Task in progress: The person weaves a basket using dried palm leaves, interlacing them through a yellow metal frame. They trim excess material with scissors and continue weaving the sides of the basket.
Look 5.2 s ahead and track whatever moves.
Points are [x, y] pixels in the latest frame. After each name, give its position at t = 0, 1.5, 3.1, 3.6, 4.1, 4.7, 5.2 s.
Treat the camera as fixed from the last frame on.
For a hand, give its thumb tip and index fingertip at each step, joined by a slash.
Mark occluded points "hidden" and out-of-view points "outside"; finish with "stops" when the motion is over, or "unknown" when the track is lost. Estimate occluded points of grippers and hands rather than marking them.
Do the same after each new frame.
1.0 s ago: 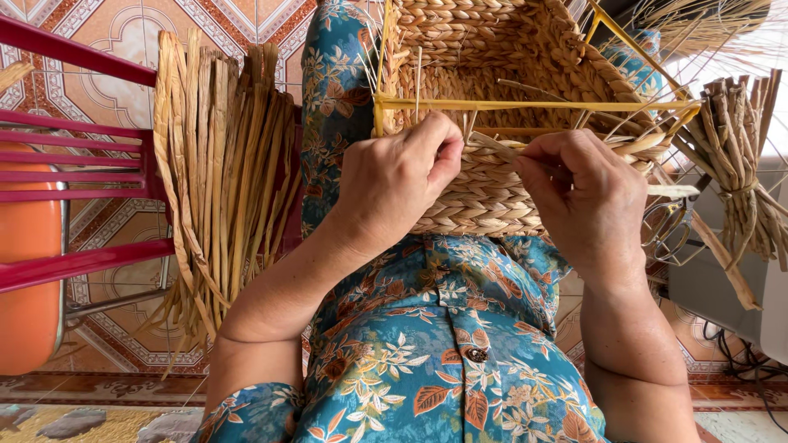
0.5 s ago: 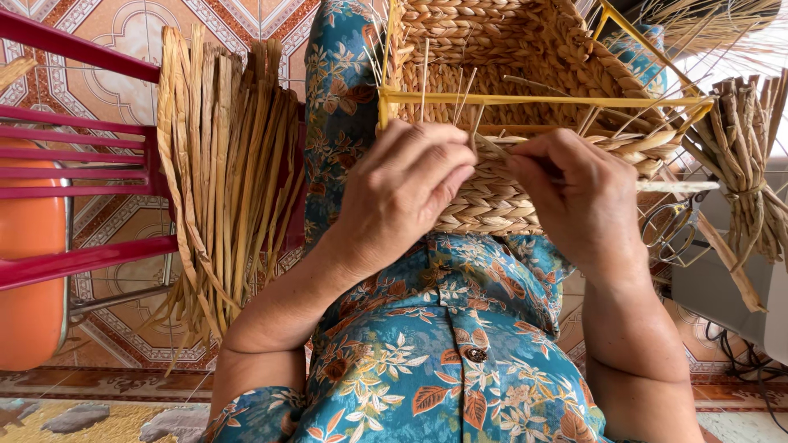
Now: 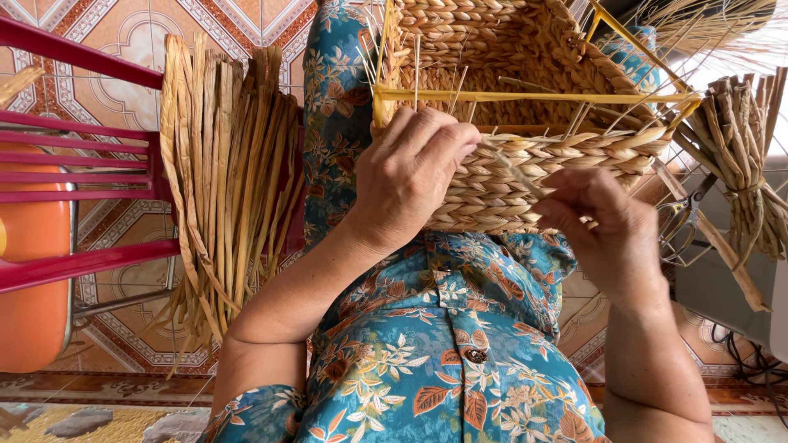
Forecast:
woven basket with yellow metal frame: [511, 108] [505, 110] [503, 87] [503, 93] [504, 98] [500, 100] [492, 93]
dried palm leaf strand: [523, 180] [622, 35] hidden [511, 53] [501, 63] [490, 62] [478, 102]
left hand: [476, 148]/[471, 137] [470, 141]/[461, 135] [476, 130]/[472, 121] [453, 170]/[472, 143] [460, 166]/[476, 137] [488, 172]/[453, 154] [434, 207]/[417, 207]
right hand: [543, 204]/[552, 184] outside unknown

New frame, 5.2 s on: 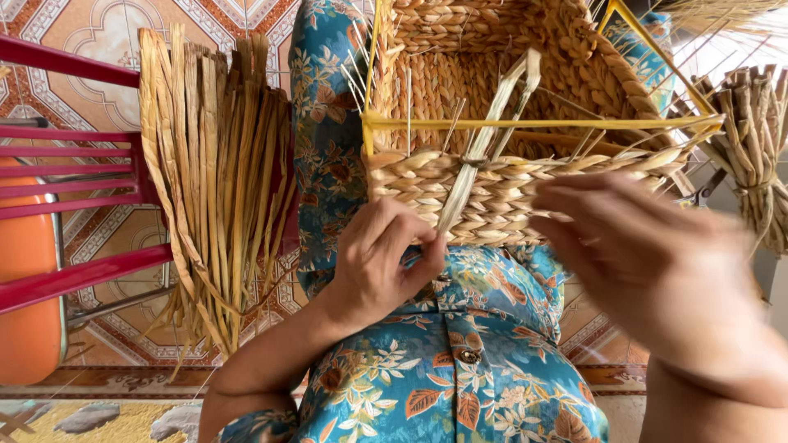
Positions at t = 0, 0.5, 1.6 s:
dried palm leaf strand: [490, 123] [419, 223] [442, 221]
left hand: [440, 233]/[423, 235] [360, 291]/[353, 287] [427, 280]/[410, 280]
right hand: [534, 206]/[538, 170] [488, 164]/[491, 153] [481, 157]/[489, 160]

